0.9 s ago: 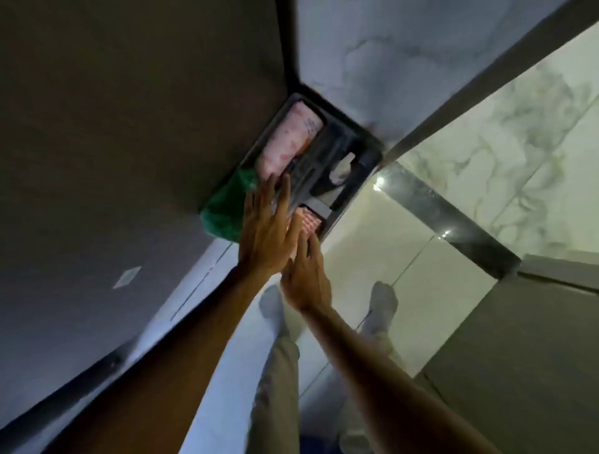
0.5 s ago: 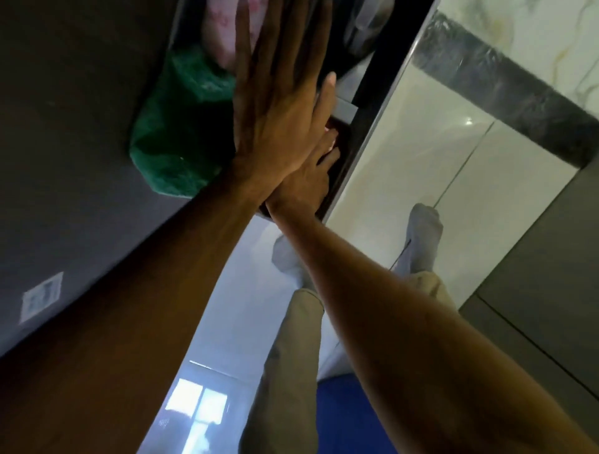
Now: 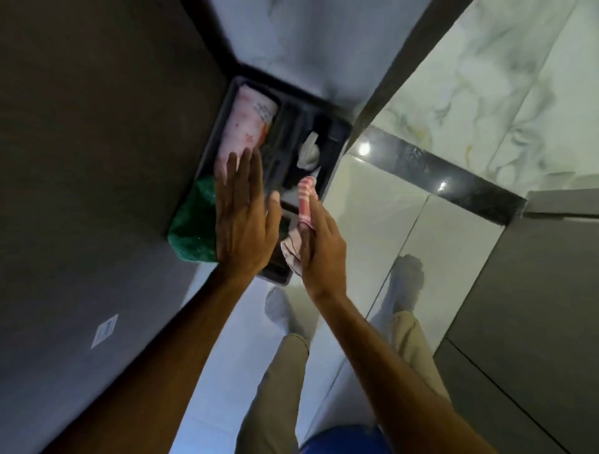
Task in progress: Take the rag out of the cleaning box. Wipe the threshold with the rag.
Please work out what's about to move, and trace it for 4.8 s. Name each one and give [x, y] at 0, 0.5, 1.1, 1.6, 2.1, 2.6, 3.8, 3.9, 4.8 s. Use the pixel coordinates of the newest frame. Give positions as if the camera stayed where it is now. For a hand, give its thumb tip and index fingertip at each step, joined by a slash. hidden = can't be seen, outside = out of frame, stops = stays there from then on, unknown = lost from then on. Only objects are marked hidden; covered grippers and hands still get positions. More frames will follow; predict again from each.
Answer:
red and white checkered rag: [301, 217] [512, 169] [418, 191] [374, 143] [379, 131] [371, 138] [430, 181] [459, 200] [470, 194]
left hand: [275, 187]/[249, 148] [464, 229]/[450, 199] [389, 210]/[383, 191] [362, 185]/[355, 169] [358, 186]/[355, 166] [355, 185]/[351, 167] [393, 204]/[395, 185] [398, 210]/[404, 189] [419, 212]/[426, 193]
right hand: [293, 224]/[308, 195] [518, 172]/[529, 148] [412, 197]/[423, 185] [366, 158]/[369, 139] [370, 143]/[378, 124] [364, 150]/[369, 131] [419, 192]/[431, 175] [446, 203]/[464, 194] [459, 203]/[473, 188]

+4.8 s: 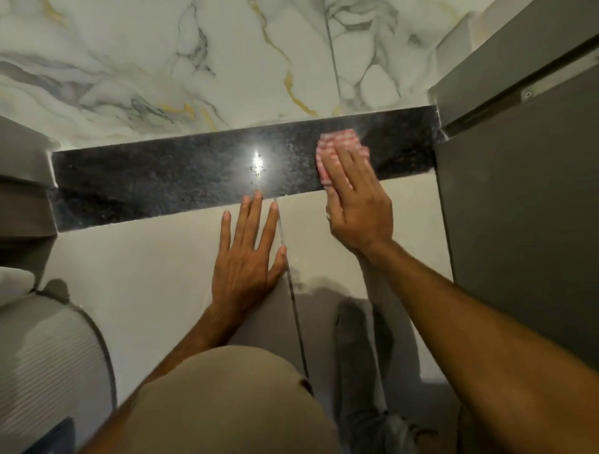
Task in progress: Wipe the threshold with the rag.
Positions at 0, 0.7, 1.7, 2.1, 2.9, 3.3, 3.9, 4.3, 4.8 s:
red and white checkered rag: [341, 155] [382, 176] [274, 204] [158, 204] [208, 152] [144, 208] [178, 167] [102, 220] [139, 207]
left hand: [281, 243]/[269, 202] [283, 244]/[269, 202] [209, 274]/[188, 235] [174, 281]/[143, 248] [166, 287]/[127, 260] [163, 286]/[120, 265] [165, 291]/[118, 268] [151, 295]/[111, 272] [158, 287]/[116, 262]
right hand: [333, 183]/[336, 143] [355, 195]/[381, 166] [266, 238]/[261, 197] [175, 243]/[147, 203] [181, 181]/[199, 134] [154, 245]/[132, 207] [169, 194]/[166, 148] [119, 258]/[87, 221] [154, 243]/[132, 205]

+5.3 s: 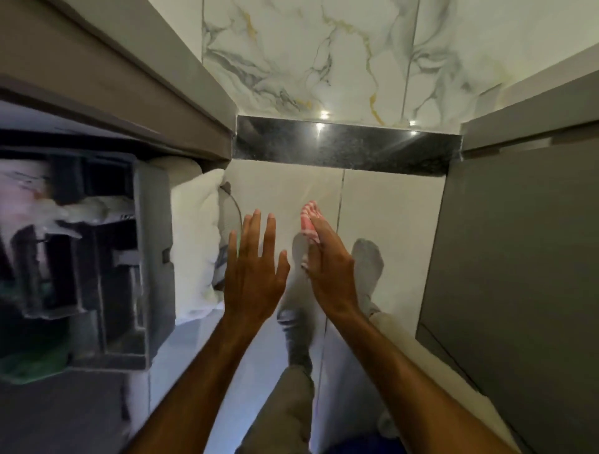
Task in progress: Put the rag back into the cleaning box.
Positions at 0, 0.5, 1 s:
red and white checkered rag: [310, 223] [11, 360] [116, 293]
left hand: [289, 246]/[268, 216] outside [51, 284]/[12, 237]
right hand: [312, 242]/[309, 213] outside/[11, 325] [95, 323]/[113, 279]

